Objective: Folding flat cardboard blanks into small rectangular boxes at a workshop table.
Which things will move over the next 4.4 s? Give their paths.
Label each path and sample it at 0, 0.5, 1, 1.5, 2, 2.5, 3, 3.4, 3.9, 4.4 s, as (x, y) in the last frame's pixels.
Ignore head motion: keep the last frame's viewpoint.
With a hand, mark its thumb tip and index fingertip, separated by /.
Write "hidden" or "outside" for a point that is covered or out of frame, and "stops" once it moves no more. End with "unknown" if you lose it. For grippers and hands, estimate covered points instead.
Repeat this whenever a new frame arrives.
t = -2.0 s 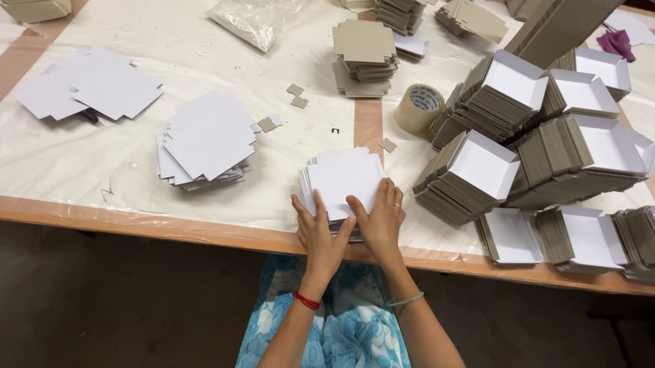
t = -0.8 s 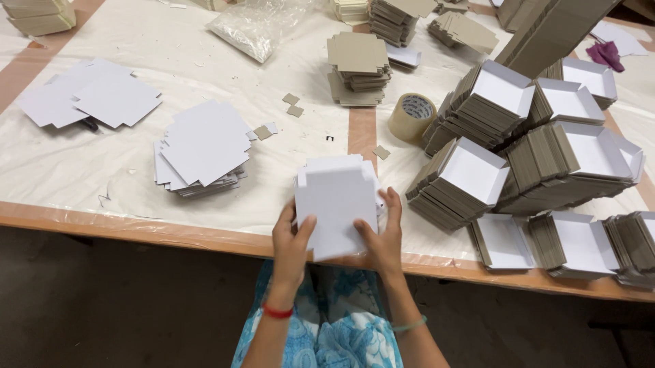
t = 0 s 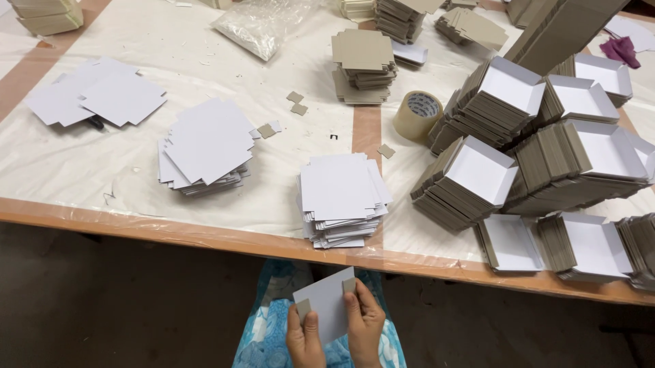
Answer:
white and grey cardboard box blank: (326, 305) (332, 345) (301, 324) (324, 323) (308, 201) (305, 135) stops
white and grey cardboard box blank: (338, 187) (338, 187) (338, 187) (338, 187) (338, 187) (338, 187) (335, 194) (348, 234) (332, 253) (330, 289)
left hand: (311, 310)/(314, 300) (331, 334)/(328, 318) (268, 310)/(277, 304) (304, 311)/(314, 297) (237, 288)/(260, 251) (332, 220)/(309, 198) (339, 203)/(330, 185) (322, 233)/(313, 210) (310, 248)/(318, 232) (328, 262)/(338, 254)
right hand: (349, 292)/(347, 277) (334, 328)/(333, 308) (318, 329)/(333, 304) (342, 314)/(343, 303) (373, 215)/(354, 198) (356, 204)/(384, 184) (367, 213)/(385, 192) (366, 235)/(377, 214) (388, 243)/(370, 222) (337, 266)/(339, 229)

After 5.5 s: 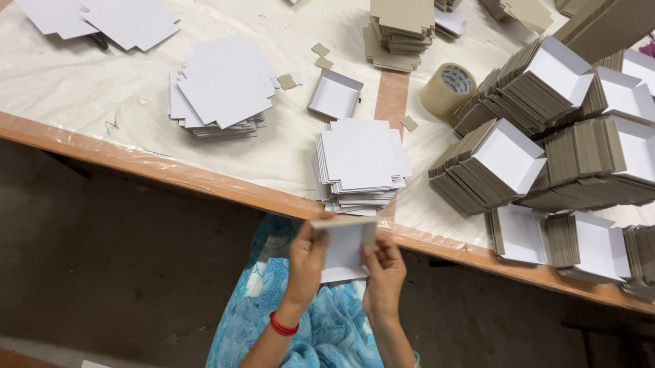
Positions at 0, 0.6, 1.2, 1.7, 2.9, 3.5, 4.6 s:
white and grey cardboard box blank: (343, 248) (361, 108) (353, 93) stops
white and grey cardboard box blank: (361, 154) (361, 154) (361, 153) (338, 237) (349, 267) (324, 246) (395, 87)
left hand: (326, 232)/(335, 216) (310, 201)/(311, 173) (340, 189)/(327, 164) (321, 237)/(330, 227) (332, 248)/(343, 240) (304, 233)/(309, 226) (313, 216)/(321, 191)
right hand: (365, 246)/(371, 233) (397, 145)/(398, 135) (374, 166)/(400, 151) (365, 224)/(359, 207) (355, 243)/(356, 228) (338, 259)/(355, 234) (418, 128)/(407, 125)

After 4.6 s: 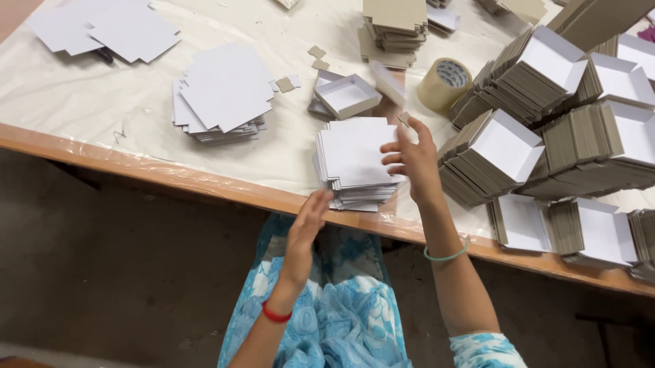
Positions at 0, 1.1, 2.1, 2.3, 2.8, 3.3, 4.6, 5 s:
white and grey cardboard box blank: (360, 151) (341, 202) (346, 227) (335, 224) (339, 216) (315, 227) (330, 54) (330, 54)
left hand: (312, 212)/(319, 189) (321, 202)/(325, 192) (324, 218)/(323, 203) (310, 219)/(307, 201) (320, 214)/(326, 193) (292, 212)/(298, 205) (343, 186)/(325, 163) (341, 189)/(326, 164)
right hand: (412, 123)/(402, 121) (365, 196)/(362, 174) (366, 230)/(378, 210) (352, 227)/(367, 204) (349, 210)/(377, 160) (335, 236)/(350, 210) (386, 161)/(400, 148) (376, 164)/(399, 150)

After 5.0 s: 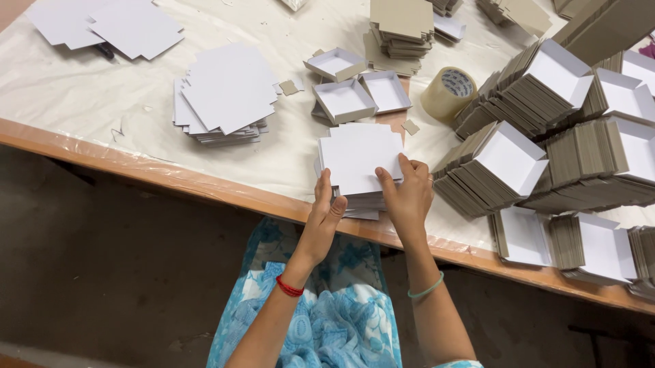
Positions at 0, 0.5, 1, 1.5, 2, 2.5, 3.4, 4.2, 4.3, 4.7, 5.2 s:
white and grey cardboard box blank: (361, 160) (339, 189) (325, 225) (331, 241) (342, 257) (327, 254) (313, 248) (332, 243) (332, 242) (396, 63) (406, 66)
left hand: (340, 198)/(326, 171) (309, 203)/(283, 169) (311, 228)/(301, 208) (304, 234)/(318, 222) (325, 246)/(335, 227) (298, 233)/(312, 230) (279, 231)/(296, 234) (309, 237)/(320, 230) (293, 233)/(315, 230) (316, 210)/(319, 185) (348, 195)/(326, 172)
right hand: (376, 172)/(400, 159) (381, 194)/(383, 175) (342, 230)/(361, 203) (354, 236)/(361, 216) (351, 237)/(364, 205) (355, 256)/(361, 233) (335, 263)/(352, 237) (353, 252)/(348, 250) (357, 249)/(353, 253) (400, 155)/(389, 152) (378, 170)/(397, 161)

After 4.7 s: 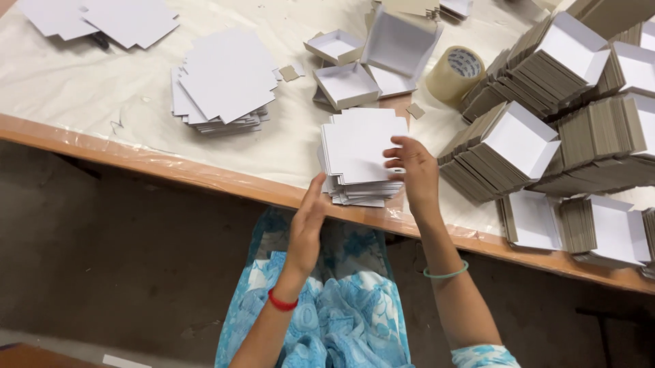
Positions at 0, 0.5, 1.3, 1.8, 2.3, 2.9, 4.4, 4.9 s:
white and grey cardboard box blank: (365, 146) (365, 145) (341, 202) (348, 223) (349, 229) (349, 232) (339, 232) (398, 85)
left hand: (318, 200)/(321, 175) (350, 185)/(328, 161) (320, 202)/(324, 188) (323, 219)/(316, 191) (320, 225)/(332, 210) (314, 220)/(324, 202) (308, 220)/(325, 209) (335, 193)/(327, 165)
right hand: (404, 142)/(392, 139) (382, 159)/(401, 149) (367, 221)/(366, 194) (362, 229)/(387, 194) (360, 231)/(383, 206) (355, 228)/(392, 188) (358, 248)/(351, 250) (404, 161)/(413, 145)

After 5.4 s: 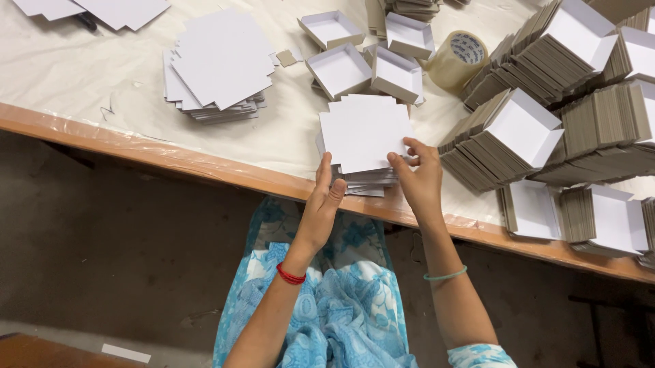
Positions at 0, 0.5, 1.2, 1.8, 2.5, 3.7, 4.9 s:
white and grey cardboard box blank: (366, 134) (341, 205) (333, 208) (341, 213) (338, 212) (343, 223) (417, 64)
left hand: (340, 182)/(329, 156) (315, 202)/(328, 196) (306, 205)/(318, 192) (291, 209)/(321, 192) (315, 208)/(316, 192) (320, 210)/(333, 205) (342, 176)/(331, 151)
right hand: (389, 157)/(404, 141) (373, 202)/(368, 184) (365, 209)/(373, 181) (363, 210)/(369, 193) (339, 220)/(367, 192) (369, 219)/(373, 206) (381, 147)/(396, 134)

